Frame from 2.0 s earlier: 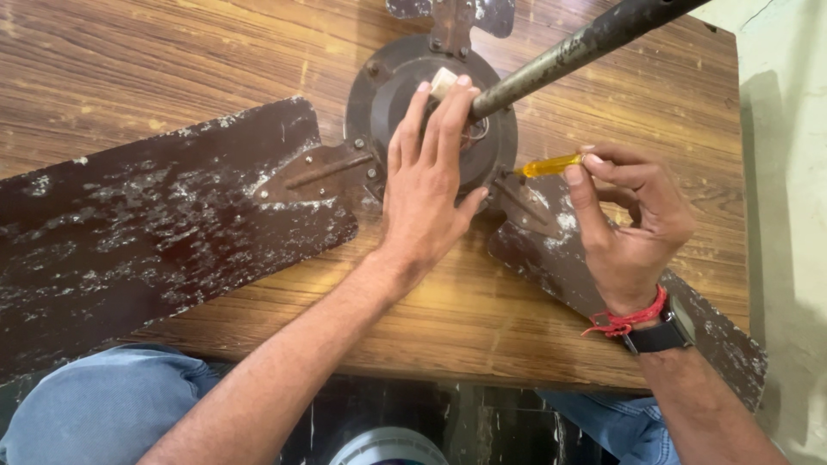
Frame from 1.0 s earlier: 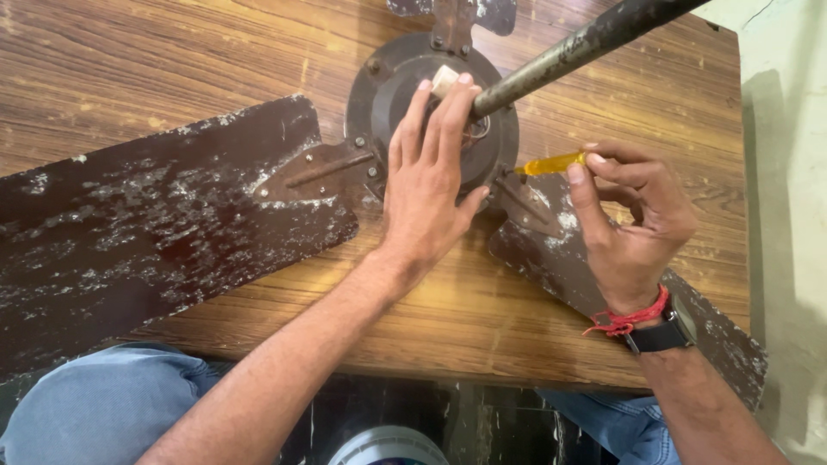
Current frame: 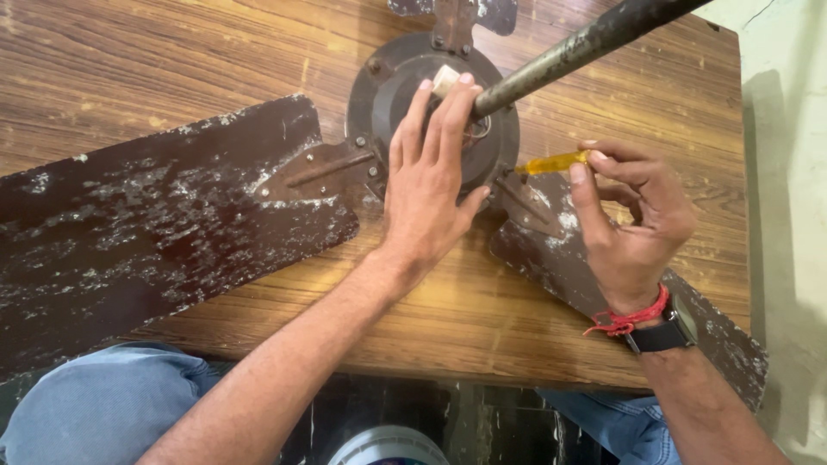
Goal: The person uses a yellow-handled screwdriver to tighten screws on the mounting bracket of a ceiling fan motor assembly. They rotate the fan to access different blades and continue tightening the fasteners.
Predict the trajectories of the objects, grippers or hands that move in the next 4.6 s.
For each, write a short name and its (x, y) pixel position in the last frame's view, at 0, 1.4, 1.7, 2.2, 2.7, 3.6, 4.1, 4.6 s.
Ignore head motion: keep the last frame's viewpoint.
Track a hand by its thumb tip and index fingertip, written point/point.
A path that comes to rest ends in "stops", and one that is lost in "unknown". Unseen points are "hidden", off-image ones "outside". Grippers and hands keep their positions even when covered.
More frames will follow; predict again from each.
right hand: (584, 167)/(594, 167) (577, 169)/(592, 169) (584, 166)/(594, 168) (584, 167)/(595, 169) (578, 162)/(593, 146) (572, 168)/(587, 152) (574, 162)/(592, 158) (564, 169)/(585, 166)

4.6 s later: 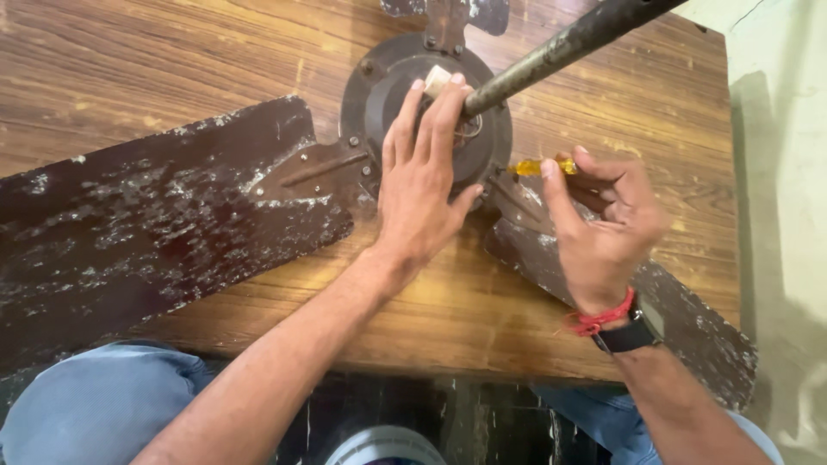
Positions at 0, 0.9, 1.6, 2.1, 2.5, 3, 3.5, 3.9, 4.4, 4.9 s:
yellow-handled screwdriver: (536, 168) (594, 320) (547, 372) (552, 353) (595, 359) (597, 353) (585, 344) (562, 341) (552, 340) (585, 317)
brown three-blade ceiling fan: (426, 120) (421, 181) (454, 166) (456, 136) (466, 125) (480, 106) (471, 105) (464, 105) (467, 98) (469, 92)
left hand: (477, 189)/(457, 87) (473, 247)/(447, 133) (422, 269)/(389, 225) (305, 218)/(313, 229) (297, 202)/(312, 204) (318, 189)/(336, 190) (319, 181)/(337, 178) (330, 186)/(340, 182) (360, 203)/(342, 177) (313, 170)/(335, 173)
right hand: (555, 168)/(576, 165) (635, 300)/(643, 278) (562, 310)/(537, 309) (571, 290)/(551, 291) (618, 279)/(596, 280) (622, 269)/(602, 263) (610, 265)/(591, 261) (569, 273)/(556, 258) (551, 272)/(536, 256) (625, 255)/(589, 249)

